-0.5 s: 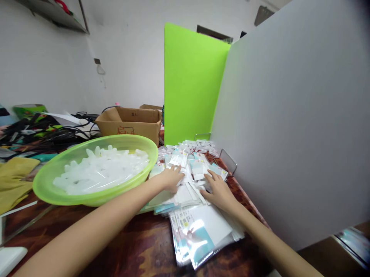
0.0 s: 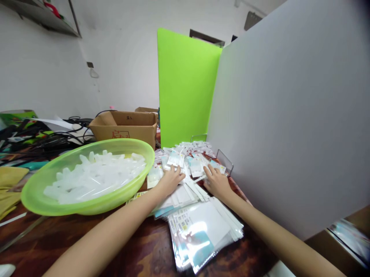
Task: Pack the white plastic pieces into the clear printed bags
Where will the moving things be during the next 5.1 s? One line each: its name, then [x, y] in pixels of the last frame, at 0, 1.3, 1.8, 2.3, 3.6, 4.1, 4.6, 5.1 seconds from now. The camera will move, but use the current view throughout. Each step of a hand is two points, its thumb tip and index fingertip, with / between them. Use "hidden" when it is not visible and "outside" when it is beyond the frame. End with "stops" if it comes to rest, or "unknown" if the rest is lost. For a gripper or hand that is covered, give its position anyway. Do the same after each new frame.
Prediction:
bunch of filled printed bags: [175, 162] [183, 163] [184, 162] [186, 161] outside hidden hidden hidden
filled printed bag: [155, 177] [155, 177] [155, 177] [155, 177] [155, 177] [155, 177] [155, 177] [163, 167]
filled printed bag: [217, 167] [217, 167] [217, 167] [217, 167] [217, 167] [217, 167] [190, 166] [187, 166]
left hand: [177, 182]/[182, 174] [181, 186]/[184, 179] [182, 183]/[190, 177] [184, 170]/[184, 165] outside unknown

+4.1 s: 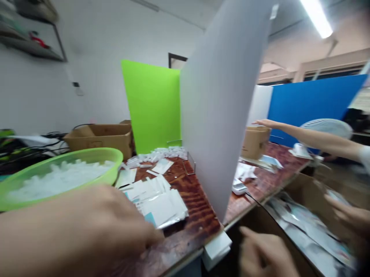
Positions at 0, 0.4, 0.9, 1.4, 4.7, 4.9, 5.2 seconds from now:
thin stack of clear printed bags: [145, 190] [145, 190] [145, 190] [145, 190] [161, 188] [162, 215] [158, 215]
filled printed bag: [126, 178] [126, 178] [128, 168] [98, 164] hidden hidden hidden
filled printed bag: [162, 165] [154, 166] [154, 166] hidden hidden hidden hidden
right hand: [253, 226]/[245, 219] [151, 168]/[156, 165] [155, 169]/[159, 166] [151, 162]/[155, 157] [199, 206]/[204, 203] [176, 217]/[190, 210] [181, 207]/[183, 220]

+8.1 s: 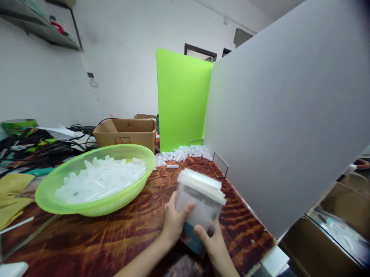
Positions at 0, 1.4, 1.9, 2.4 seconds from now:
left hand: [192, 199]/[188, 196] [171, 154]/[166, 152] unknown

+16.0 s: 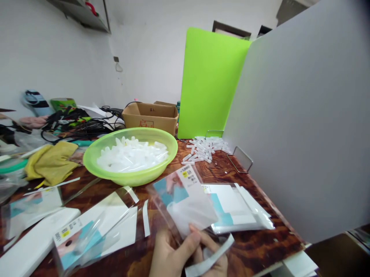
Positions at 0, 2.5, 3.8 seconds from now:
clear printed bag with adhesive strip: [185, 202] [195, 204] [173, 210]
left hand: [198, 229]/[191, 219] [186, 203]/[178, 189] [183, 207]/[159, 195]
right hand: [189, 238]/[190, 232] [246, 236]/[248, 233] [198, 237]/[201, 231]

